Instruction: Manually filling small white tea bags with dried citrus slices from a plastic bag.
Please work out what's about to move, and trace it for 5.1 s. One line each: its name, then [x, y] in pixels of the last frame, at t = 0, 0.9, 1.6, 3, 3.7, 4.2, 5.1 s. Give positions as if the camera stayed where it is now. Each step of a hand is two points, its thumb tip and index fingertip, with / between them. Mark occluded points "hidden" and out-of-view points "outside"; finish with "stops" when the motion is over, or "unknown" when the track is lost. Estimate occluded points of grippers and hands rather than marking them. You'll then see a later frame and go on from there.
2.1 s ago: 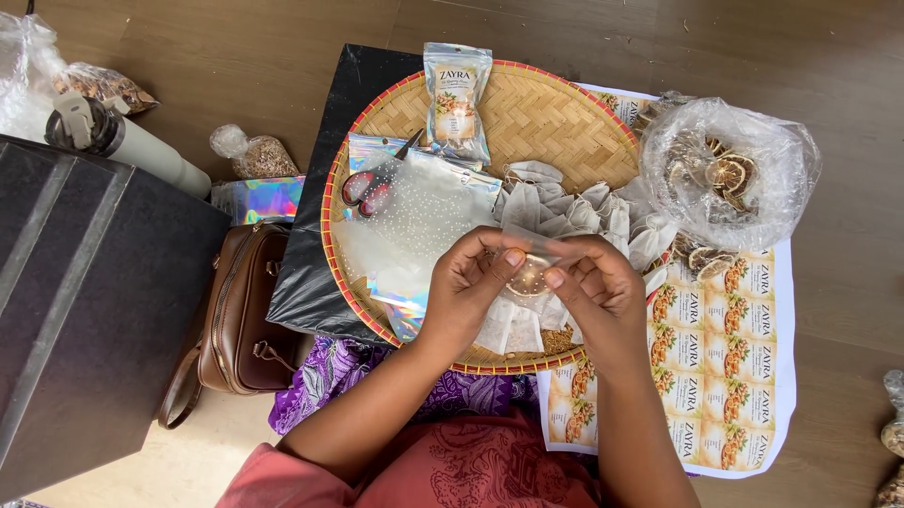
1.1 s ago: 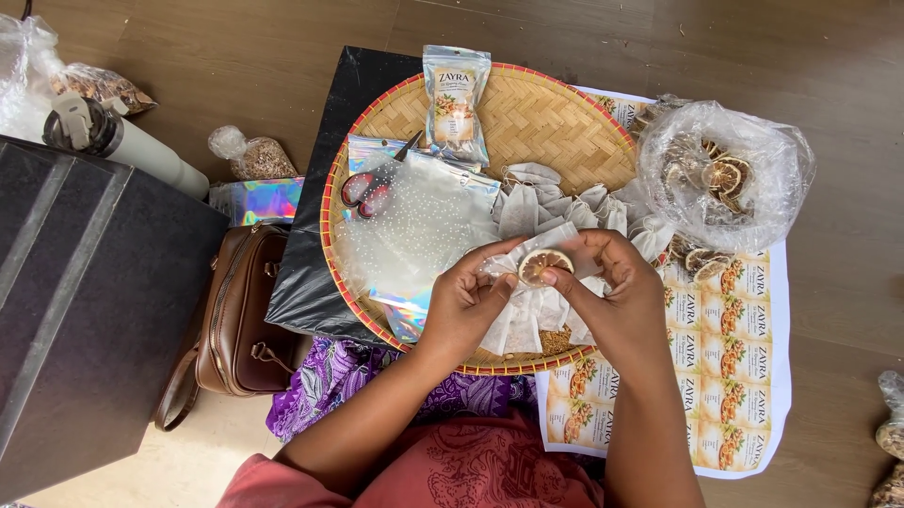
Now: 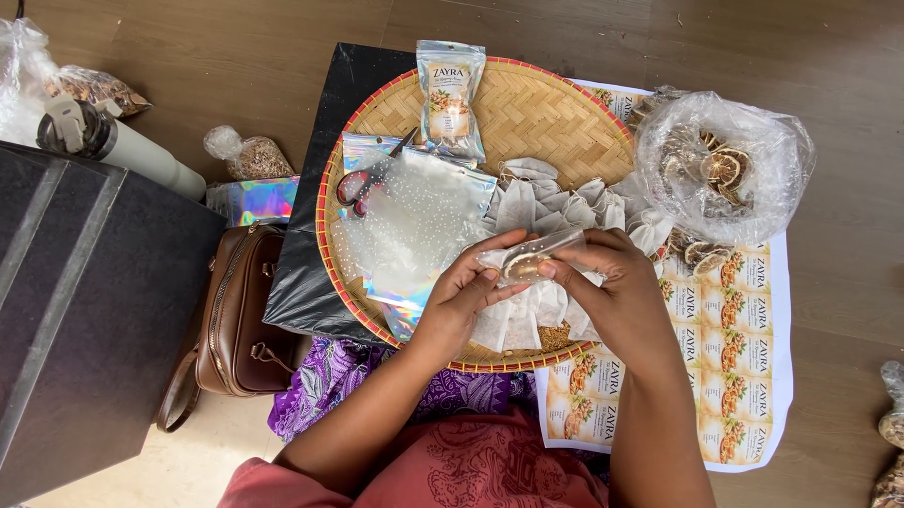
dried citrus slice in clear sachet: [527, 264] [520, 294] [488, 254] [522, 279] [526, 273] [532, 275] [532, 266]
left hand: [496, 269]/[517, 230] [524, 282]/[533, 243] [477, 243]/[472, 215] [508, 258]/[497, 235] [506, 261]/[498, 256] [523, 279]/[525, 258] [528, 281]/[523, 234]
right hand: [545, 266]/[540, 258] [534, 285]/[541, 259] [553, 261]/[562, 222] [545, 272]/[563, 245] [552, 271]/[558, 265] [562, 261]/[568, 253] [553, 270]/[557, 248]

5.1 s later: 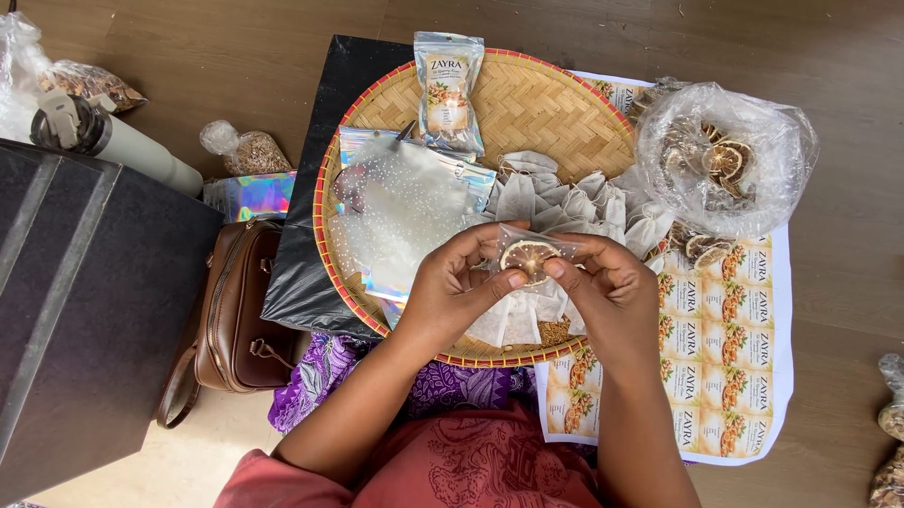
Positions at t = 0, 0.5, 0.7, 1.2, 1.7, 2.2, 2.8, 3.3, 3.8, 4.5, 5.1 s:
dried citrus slice in clear sachet: [531, 260] [533, 260] [531, 259] [595, 229] [596, 234] [577, 255] [548, 243] [524, 264] [528, 258] [536, 206] [527, 205]
left hand: [528, 276]/[523, 228] [528, 281]/[517, 218] [521, 275]/[512, 231] [497, 238]/[495, 202] [487, 245]/[491, 222] [499, 280]/[511, 262] [515, 291]/[531, 250] [520, 264]/[518, 257] [519, 261]/[517, 250] [521, 205]/[514, 200] [504, 239]/[515, 212]
right hand: [553, 264]/[557, 242] [545, 266]/[555, 232] [545, 268]/[552, 239] [614, 242]/[626, 224] [615, 236]/[622, 228] [593, 252]/[605, 221] [569, 244]/[573, 225] [545, 264]/[548, 245] [557, 255]/[560, 243] [556, 238]/[569, 216] [544, 228]/[533, 212]

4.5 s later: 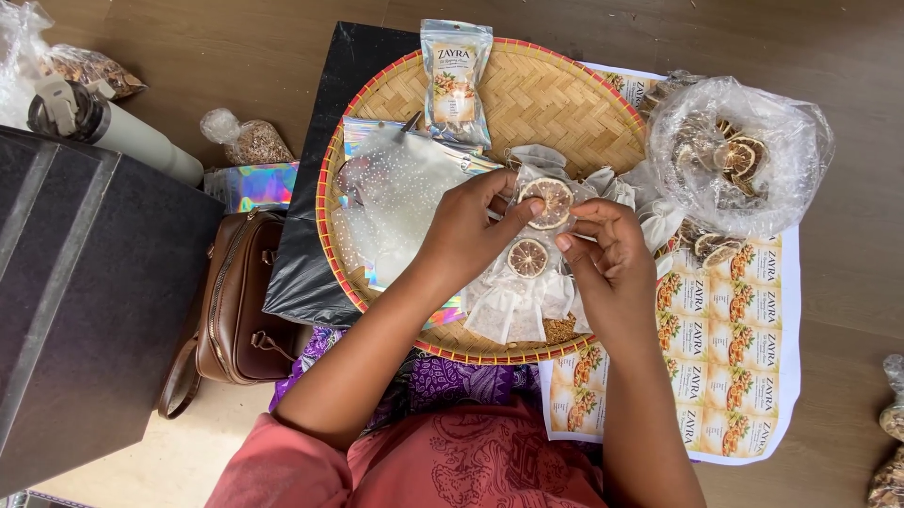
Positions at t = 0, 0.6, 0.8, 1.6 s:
dried citrus slice in clear sachet: [545, 203] [536, 202] [536, 200] [527, 199]
left hand: [529, 201]/[522, 196] [511, 236]/[524, 209] [525, 255]/[529, 226] [409, 249]/[455, 241]
right hand: [565, 236]/[578, 213] [552, 225]/[541, 209] [555, 226]/[548, 211] [429, 313]/[435, 284]

